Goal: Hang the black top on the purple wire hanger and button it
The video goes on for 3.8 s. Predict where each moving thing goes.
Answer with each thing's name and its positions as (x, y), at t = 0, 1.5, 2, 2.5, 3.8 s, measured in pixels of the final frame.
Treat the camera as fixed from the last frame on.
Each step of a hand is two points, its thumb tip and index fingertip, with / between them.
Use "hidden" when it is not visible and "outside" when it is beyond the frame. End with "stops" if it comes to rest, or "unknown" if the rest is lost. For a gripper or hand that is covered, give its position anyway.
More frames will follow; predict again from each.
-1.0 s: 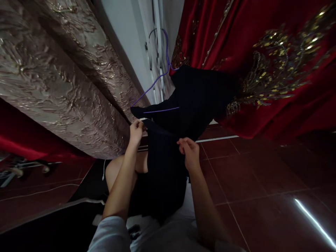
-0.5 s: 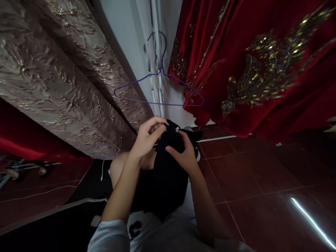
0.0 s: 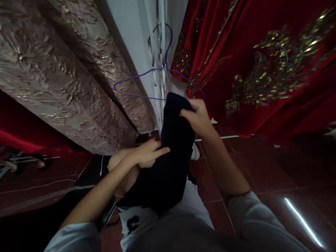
black top: (171, 154) (172, 136) (179, 131) (176, 127) (153, 160)
purple wire hanger: (162, 77) (168, 74) (165, 72) (167, 73) (133, 130)
left hand: (167, 146)/(161, 148) (135, 91)/(135, 89) (139, 80)/(140, 88) (133, 91)/(134, 96) (133, 126)/(136, 134)
right hand: (176, 110)/(177, 113) (214, 104)/(220, 89) unknown

